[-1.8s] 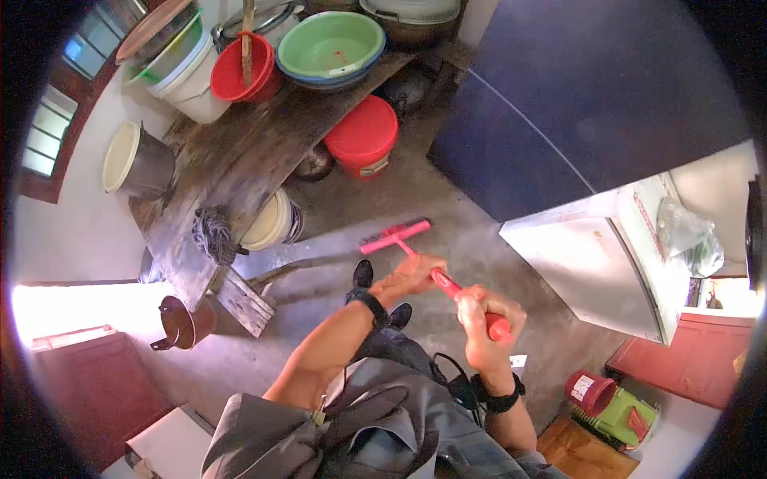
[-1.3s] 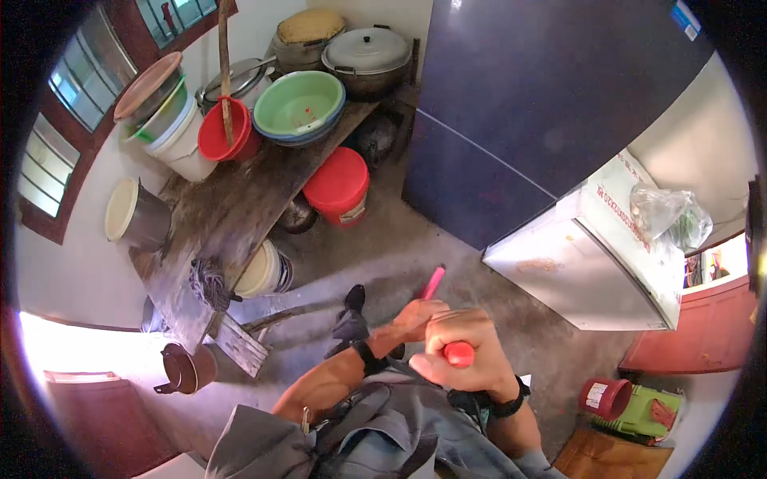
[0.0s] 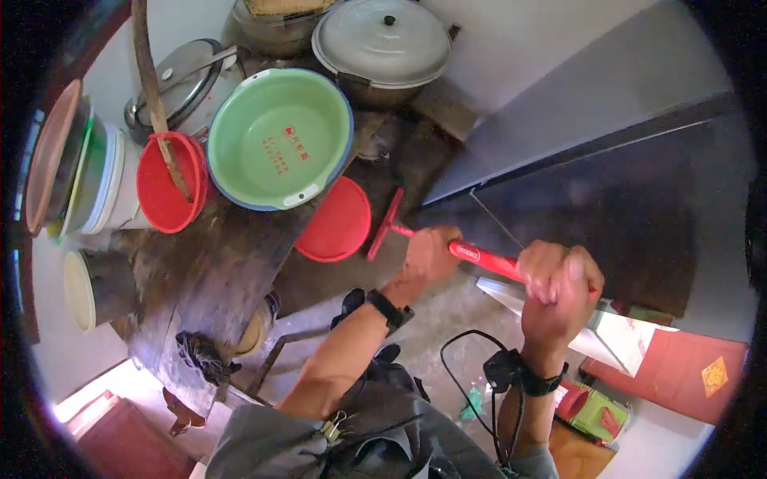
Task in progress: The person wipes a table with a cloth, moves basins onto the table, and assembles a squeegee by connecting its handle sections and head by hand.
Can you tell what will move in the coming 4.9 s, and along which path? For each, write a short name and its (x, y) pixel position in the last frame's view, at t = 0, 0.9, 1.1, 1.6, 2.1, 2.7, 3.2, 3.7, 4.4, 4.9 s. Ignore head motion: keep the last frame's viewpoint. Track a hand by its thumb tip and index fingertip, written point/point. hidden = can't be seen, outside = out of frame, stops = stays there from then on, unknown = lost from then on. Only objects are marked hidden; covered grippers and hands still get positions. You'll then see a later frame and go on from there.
red long-handled broom: (461, 250) (467, 310) (475, 334) (512, 399) (491, 435) (436, 432) (441, 430) (468, 408) (513, 426) (516, 424)
left hand: (464, 251)/(458, 245) (470, 303)/(466, 299) (478, 325)/(474, 321) (500, 393)/(500, 389) (473, 422)/(474, 417) (428, 412)/(428, 407) (432, 412)/(436, 409) (458, 389)/(461, 386) (498, 413)/(500, 408) (499, 410)/(501, 407)
right hand: (564, 250)/(554, 285) (587, 327)/(568, 351) (585, 366)/(567, 384) (561, 445)/(547, 452) outside outside outside (507, 460)/(500, 465) (535, 468)/(529, 473) (531, 462)/(526, 467)

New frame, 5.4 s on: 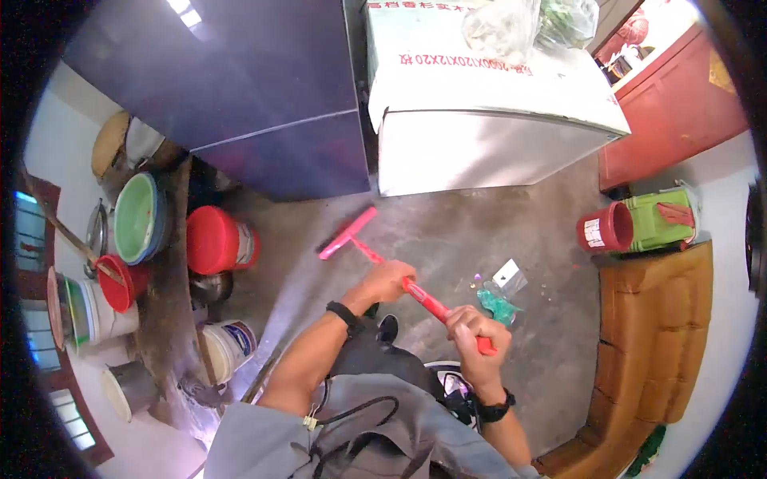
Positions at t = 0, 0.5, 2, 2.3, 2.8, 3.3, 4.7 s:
red long-handled broom: (405, 283) (380, 264) (411, 248) (390, 267) (296, 297) (334, 365) (325, 473)
left hand: (407, 291)/(411, 283) (385, 277)/(390, 266) (423, 256)/(420, 250) (414, 270)/(414, 257) (327, 282)/(323, 273) (356, 351)/(352, 348) outside
right hand: (451, 328)/(458, 344) (391, 286)/(401, 304) (434, 245)/(452, 260) (375, 265)/(399, 285) (287, 332)/(308, 332) (319, 362)/(333, 362) (319, 408)/(319, 395)

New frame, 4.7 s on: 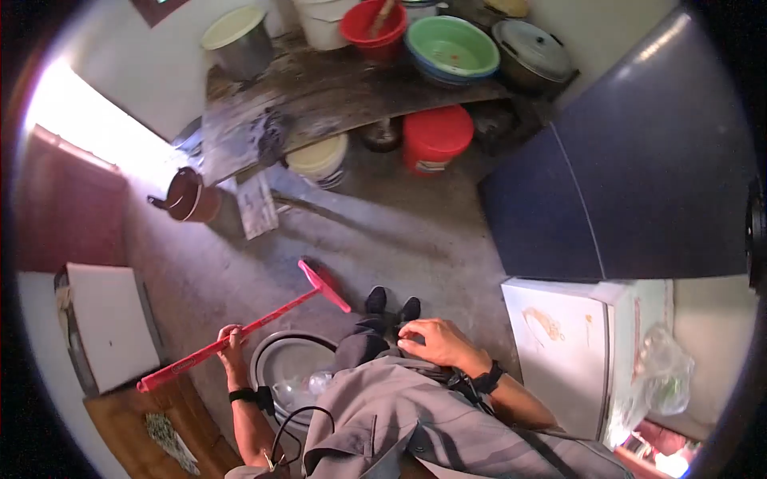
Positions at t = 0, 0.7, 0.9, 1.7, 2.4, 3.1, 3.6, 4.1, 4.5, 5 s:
red long-handled broom: (249, 328) (313, 292) (373, 268) (349, 222) (354, 232) (450, 139) (512, 221) (483, 232) stops
left hand: (236, 328)/(238, 326) (342, 275)/(341, 270) (383, 268)/(383, 258) (374, 222)/(370, 217) (369, 232)/(363, 226) (312, 254)/(309, 247) (324, 310)/(324, 312) (371, 328)/(370, 328) (351, 334)/(351, 334) (325, 344)/(328, 345)
right hand: (402, 344)/(406, 335) (400, 353)/(398, 307) (377, 343)/(375, 287) (343, 253)/(365, 243) (373, 250)/(387, 240) (483, 84)/(485, 108) (616, 180)/(617, 185) (555, 222)/(549, 218) (461, 232)/(463, 237) (401, 216)/(406, 219)

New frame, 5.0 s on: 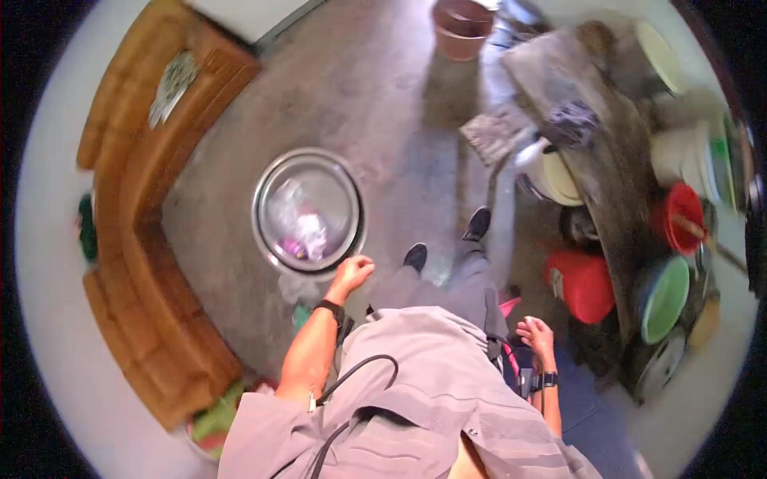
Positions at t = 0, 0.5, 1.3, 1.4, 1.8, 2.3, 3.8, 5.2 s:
gray crumpled cloth: (570, 125) (570, 125) (572, 150) (578, 179) (514, 151) (497, 151) stops
nested steel basins with plastic bags: (309, 213) (309, 213) (309, 213) (309, 213) (309, 213) (309, 213) (354, 214) (619, 154)
left hand: (372, 269)/(370, 267) (388, 299)/(385, 298) (396, 276)/(396, 276) (399, 274)/(399, 273) (414, 270)/(412, 272) (363, 298)/(364, 298) (289, 295)/(276, 289) (566, 49)/(565, 55)
right hand: (528, 320)/(524, 320) (586, 158)/(590, 159) (585, 167)/(584, 156) (585, 192)/(587, 184) (531, 161)/(532, 153) (521, 130)/(529, 116) (387, 157)/(388, 169) (647, 273)/(641, 262)

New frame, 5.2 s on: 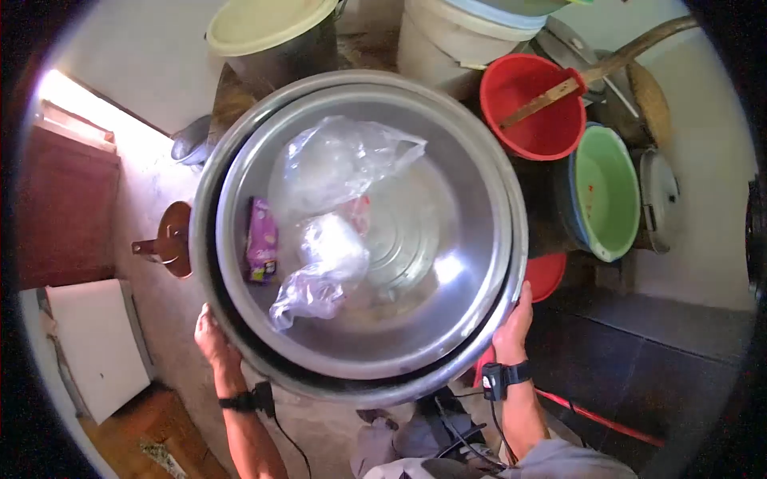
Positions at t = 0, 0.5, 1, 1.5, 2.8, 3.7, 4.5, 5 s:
red long-handled broom: (563, 404) (563, 404) (563, 404) (563, 404) (563, 404) (558, 432) (380, 451) outside
left hand: (203, 308)/(212, 304) (203, 279)/(212, 274) (218, 335)/(226, 329) (319, 396)/(305, 373) (307, 423)/(308, 417) (379, 467)/(377, 461) outside outside
right hand: (528, 286)/(512, 278) (523, 291)/(507, 279) (505, 356)/(501, 345) (401, 447)/(398, 445) (574, 436)/(572, 433) outside outside outside

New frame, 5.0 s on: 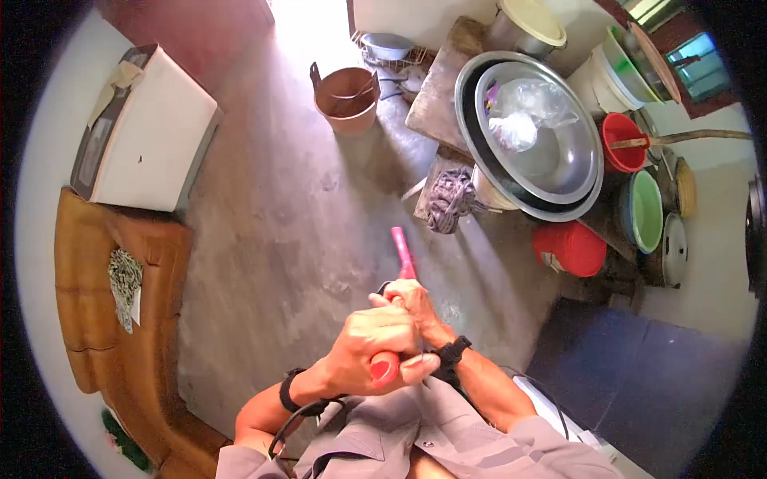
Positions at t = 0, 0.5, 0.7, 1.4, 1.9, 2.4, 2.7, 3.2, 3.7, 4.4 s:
red long-handled broom: (398, 299) (375, 286) (338, 277) (197, 137) (200, 112) (226, 99) (226, 83) (208, 83) (224, 52) (262, 39)
brown bucket with wire handle: (348, 98) (348, 98) (348, 98) (348, 98) (348, 98) (348, 94) (344, 82) (351, 69) (391, 93) (404, 98)
left hand: (428, 360)/(402, 355) (446, 336)/(421, 346) (417, 307)/(392, 320) (142, 109)/(145, 124) (135, 84)/(132, 94) (147, 46)/(145, 56) (160, 33)/(157, 43) (160, 36)/(156, 45) (197, 8)/(194, 14) (284, 3)/(279, 7)
right hand: (374, 298)/(393, 305) (370, 281)/(384, 284) (324, 278)/(332, 262) (373, 222)/(382, 226) (319, 118)/(325, 125) (335, 103)/(346, 100) (324, 93)/(331, 97) (349, 62)/(354, 71) (398, 84)/(399, 93) (411, 105)/(423, 113)

